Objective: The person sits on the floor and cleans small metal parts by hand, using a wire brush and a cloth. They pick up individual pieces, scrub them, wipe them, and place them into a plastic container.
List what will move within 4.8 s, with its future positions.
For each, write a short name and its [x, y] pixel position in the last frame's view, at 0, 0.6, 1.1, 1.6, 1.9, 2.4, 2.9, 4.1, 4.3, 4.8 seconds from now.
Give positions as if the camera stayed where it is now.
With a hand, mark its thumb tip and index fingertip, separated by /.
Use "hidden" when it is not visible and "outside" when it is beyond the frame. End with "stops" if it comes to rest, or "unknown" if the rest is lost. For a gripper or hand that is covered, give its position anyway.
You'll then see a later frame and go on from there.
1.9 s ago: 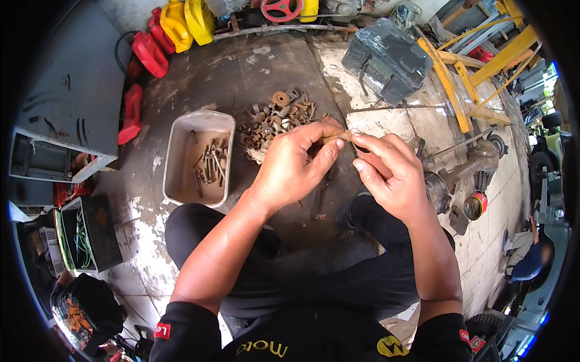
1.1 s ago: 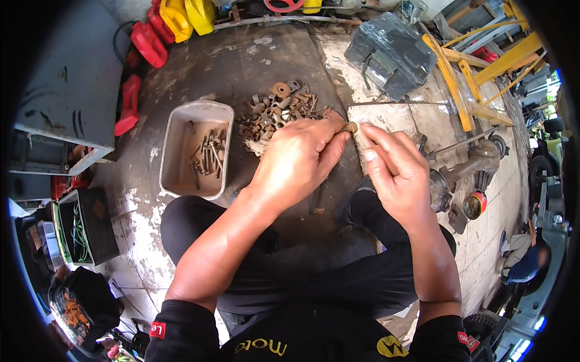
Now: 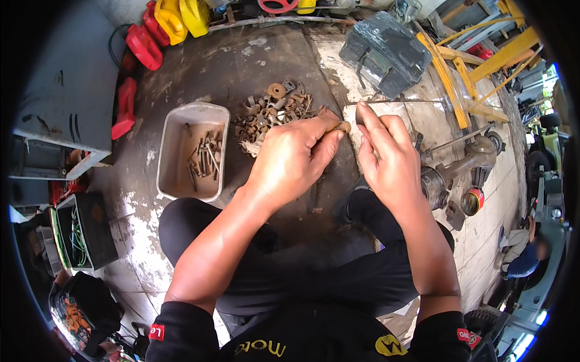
rusty bolt: [339, 129] [337, 134] [331, 124] [342, 137] [347, 140] [335, 135] [335, 130] [344, 143] [340, 138] [334, 126]
reddish-brown sandpaper piece: [361, 119] [347, 117] [367, 109] [373, 136] [375, 137] [355, 117] [357, 114] [364, 119] [344, 117] [345, 118]
left hand: [340, 139]/[334, 127] [340, 144]/[332, 130] [335, 135]/[331, 123] [342, 146]/[342, 130] [347, 148]/[349, 146] [336, 141]/[333, 142] [337, 139]/[335, 140] [347, 149]/[344, 148] [347, 146]/[343, 146] [338, 136]/[337, 145]
right hand: [365, 144]/[358, 108] [360, 141]/[345, 107] [372, 135]/[364, 98] [359, 146]/[360, 105] [362, 147]/[361, 106] [366, 133]/[352, 101] [365, 138]/[347, 106] [373, 140]/[361, 105] [371, 137]/[353, 102] [363, 137]/[346, 108]

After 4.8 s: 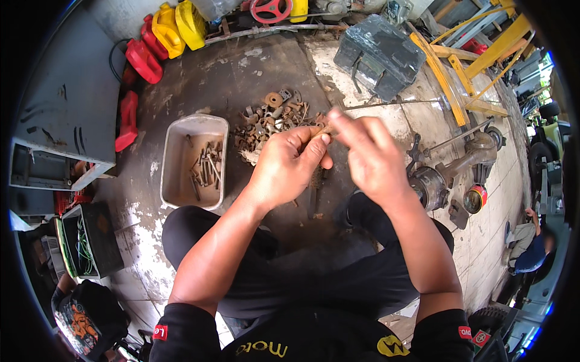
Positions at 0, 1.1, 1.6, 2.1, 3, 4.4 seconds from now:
rusty bolt: [323, 132] [320, 135] [321, 130] [321, 130] [317, 126] [314, 124]
reddish-brown sandpaper piece: [333, 123] [326, 129] [347, 114] [353, 106] [342, 122] [342, 125]
left hand: [326, 141]/[328, 150] [324, 144]/[322, 131] [322, 141]/[320, 133] [320, 139]/[317, 128] [316, 135]/[314, 123] [309, 132]/[308, 123]
right hand: [353, 141]/[332, 113] [344, 139]/[322, 118] [355, 133]/[334, 107] [363, 129]/[342, 101] [356, 137]/[331, 113] [358, 142]/[331, 125]

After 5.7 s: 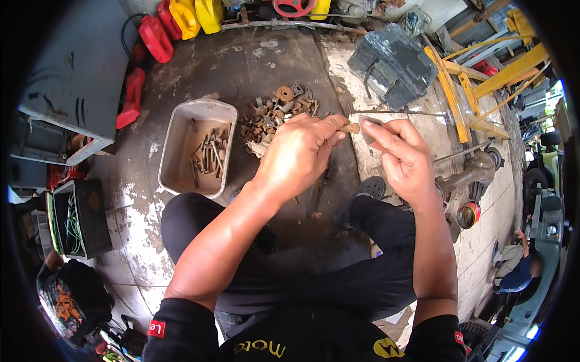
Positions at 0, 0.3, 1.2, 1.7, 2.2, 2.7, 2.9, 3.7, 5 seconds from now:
reddish-brown sandpaper piece: [372, 124] [374, 125] [390, 114] [369, 116] [371, 113] [378, 114] [368, 115] [358, 115] [357, 118]
left hand: [339, 137]/[341, 123] [336, 137]/[338, 125] [341, 130]/[343, 124] [353, 136]/[361, 136] [350, 134]/[359, 133] [349, 128]/[356, 134] [345, 128]/[353, 141] [338, 126]/[342, 153] [327, 119]/[338, 144]
right hand: [384, 147]/[365, 123] [385, 150]/[363, 129] [395, 141]/[380, 107] [375, 132]/[369, 107] [377, 144]/[369, 114] [378, 123]/[370, 104] [375, 130]/[367, 105] [361, 141]/[361, 111] [358, 142]/[359, 115]

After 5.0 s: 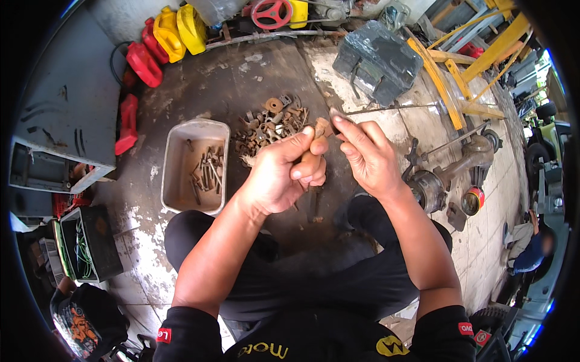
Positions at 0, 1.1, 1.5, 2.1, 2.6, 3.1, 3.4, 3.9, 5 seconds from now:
rusty bolt: [320, 131] [325, 146] [324, 140] [327, 143] [338, 146] [322, 133] [307, 111] [327, 124] [324, 126]
reddish-brown sandpaper piece: [337, 122] [325, 132] [332, 123] [357, 118] [360, 132] [338, 140] [343, 132] [331, 134] [338, 137]
left hand: [306, 127]/[319, 150] [318, 137]/[327, 161] [312, 136]/[319, 158] [317, 136]/[321, 165] [337, 151]/[332, 156] [324, 135]/[329, 155] [300, 119]/[315, 138] [318, 130]/[328, 149] [317, 132]/[324, 149]
right hand: [340, 145]/[339, 119] [338, 148]/[333, 123] [342, 141]/[334, 119] [355, 128]/[349, 109] [350, 143]/[344, 113] [337, 151]/[333, 125] [346, 148]/[342, 125] [341, 147]/[336, 125] [345, 142]/[334, 130]

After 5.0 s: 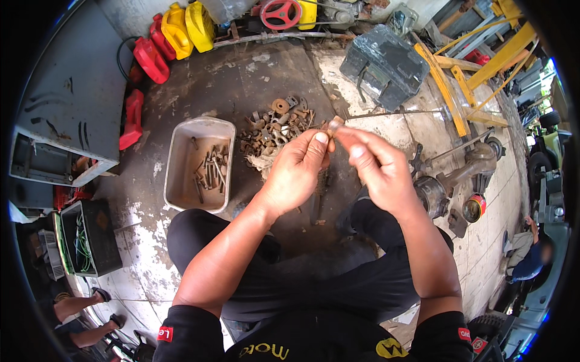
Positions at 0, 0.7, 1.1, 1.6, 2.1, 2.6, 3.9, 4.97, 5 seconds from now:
rusty bolt: [332, 129] [330, 128] [327, 130] [312, 108] [308, 105] [314, 117] [323, 118] [318, 124] [312, 118]
reddish-brown sandpaper piece: [346, 140] [352, 136] [345, 139] [348, 139] [345, 136] [330, 132] [338, 128] [333, 135] [334, 139]
left hand: [325, 134]/[331, 152] [328, 140]/[317, 139] [327, 143]/[313, 143] [313, 120]/[312, 132] [304, 115]/[314, 135] [303, 117]/[318, 139] [311, 119]/[321, 146] [313, 131]/[319, 151] [306, 125]/[314, 146]
right hand: [353, 146]/[342, 133] [351, 146]/[342, 130] [347, 149]/[339, 129] [349, 147]/[345, 127] [344, 146]/[341, 122] [340, 152]/[335, 127] [337, 147]/[336, 116] [342, 159]/[336, 135] [344, 160]/[337, 138]

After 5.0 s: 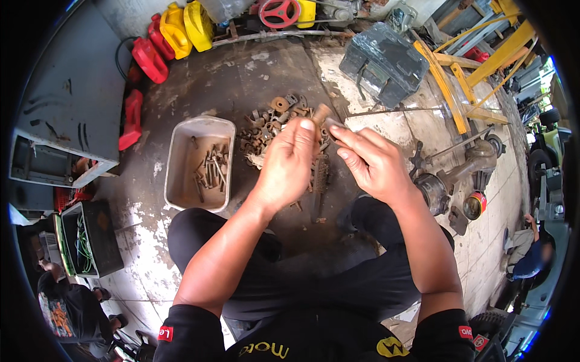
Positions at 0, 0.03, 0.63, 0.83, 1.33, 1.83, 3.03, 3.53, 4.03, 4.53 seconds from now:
rusty bolt: [319, 117] [313, 111] [319, 105] [323, 124] [324, 123] [327, 117] [323, 114] [325, 113] [349, 138] [333, 123]
reddish-brown sandpaper piece: [333, 129] [335, 133] [340, 128] [329, 120] [332, 120] [367, 113] [341, 127] [354, 127] [381, 129] [374, 135]
left hand: [314, 124]/[320, 144] [307, 117]/[315, 138] [311, 113]/[319, 130] [319, 123]/[324, 133] [316, 121]/[316, 135] [317, 120]/[325, 144] [312, 119]/[324, 141] [317, 120]/[325, 141] [345, 144]/[338, 138] [339, 132]/[342, 130]
right hand: [343, 152]/[337, 128] [345, 153]/[338, 132] [344, 149]/[341, 123] [337, 145]/[333, 116] [336, 146]/[332, 120] [360, 127]/[359, 99] [352, 151]/[342, 129] [361, 147]/[355, 121] [365, 143]/[368, 107] [360, 147]/[361, 114]

